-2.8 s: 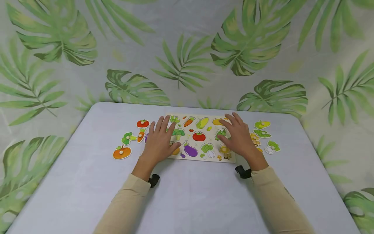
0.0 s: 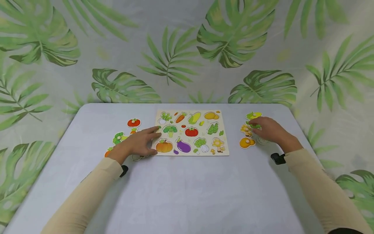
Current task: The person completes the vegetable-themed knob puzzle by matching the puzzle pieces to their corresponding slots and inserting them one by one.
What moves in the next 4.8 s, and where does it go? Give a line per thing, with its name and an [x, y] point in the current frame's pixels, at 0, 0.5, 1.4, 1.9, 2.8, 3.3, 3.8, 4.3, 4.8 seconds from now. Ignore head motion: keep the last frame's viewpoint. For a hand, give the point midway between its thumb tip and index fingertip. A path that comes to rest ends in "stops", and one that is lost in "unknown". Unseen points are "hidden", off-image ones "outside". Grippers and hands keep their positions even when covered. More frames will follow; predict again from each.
yellow mushroom puzzle piece: [246, 131] [246, 131] [245, 130] [244, 127] [224, 139] [220, 145] stops
right hand: [252, 128] [249, 131] [247, 130] [246, 126] [226, 138] [222, 144] [220, 145] stops

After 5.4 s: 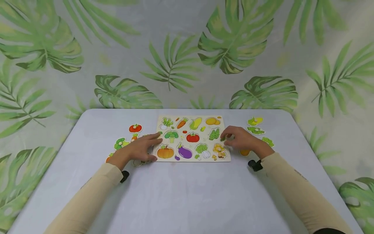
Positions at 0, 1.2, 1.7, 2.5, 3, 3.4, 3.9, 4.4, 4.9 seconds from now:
yellow corn puzzle piece: [255, 121] [255, 121] [255, 121] [254, 118] [241, 114] [229, 116] [208, 120] [196, 124] [194, 124]
right hand: [225, 139] [258, 120] [256, 121] [255, 118] [242, 114] [230, 114] [209, 118] [198, 121] [197, 122]

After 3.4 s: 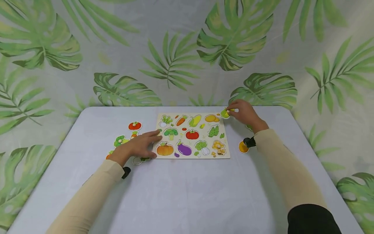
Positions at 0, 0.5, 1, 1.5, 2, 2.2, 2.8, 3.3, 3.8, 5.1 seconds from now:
yellow corn puzzle piece: [228, 113] [207, 117] [195, 121] stops
right hand: [229, 112] [209, 115] [198, 118] [196, 120] [197, 120] [197, 120] [197, 120] [197, 120] [199, 118] [245, 121]

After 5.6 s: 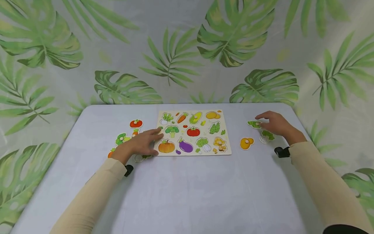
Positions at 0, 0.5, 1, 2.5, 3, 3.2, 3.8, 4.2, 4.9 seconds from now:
green pea pod puzzle piece: [256, 125] [256, 125] [256, 125] [254, 124] [247, 121] [244, 120] [231, 121] [221, 126] [215, 129]
right hand: [259, 122] [259, 122] [258, 124] [257, 123] [250, 120] [247, 118] [234, 120] [225, 124] [217, 126]

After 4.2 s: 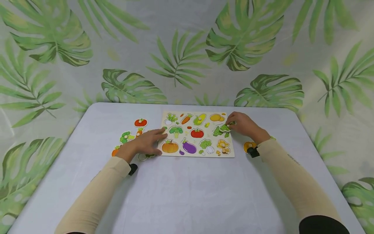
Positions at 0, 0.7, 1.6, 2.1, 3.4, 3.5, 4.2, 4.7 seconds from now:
green pea pod puzzle piece: [226, 128] [219, 131] stops
right hand: [229, 126] [220, 129] [219, 130] [220, 130] [251, 137] [252, 139] [250, 146] [250, 146]

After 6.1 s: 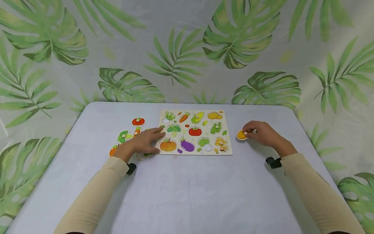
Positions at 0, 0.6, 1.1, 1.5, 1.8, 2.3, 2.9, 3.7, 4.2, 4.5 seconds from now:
orange-brown potato puzzle piece: [244, 135] [240, 129] [238, 128] [231, 125] [226, 122] [219, 116] [215, 115] stops
right hand: [246, 134] [243, 129] [240, 128] [233, 124] [228, 121] [222, 115] [218, 114] stops

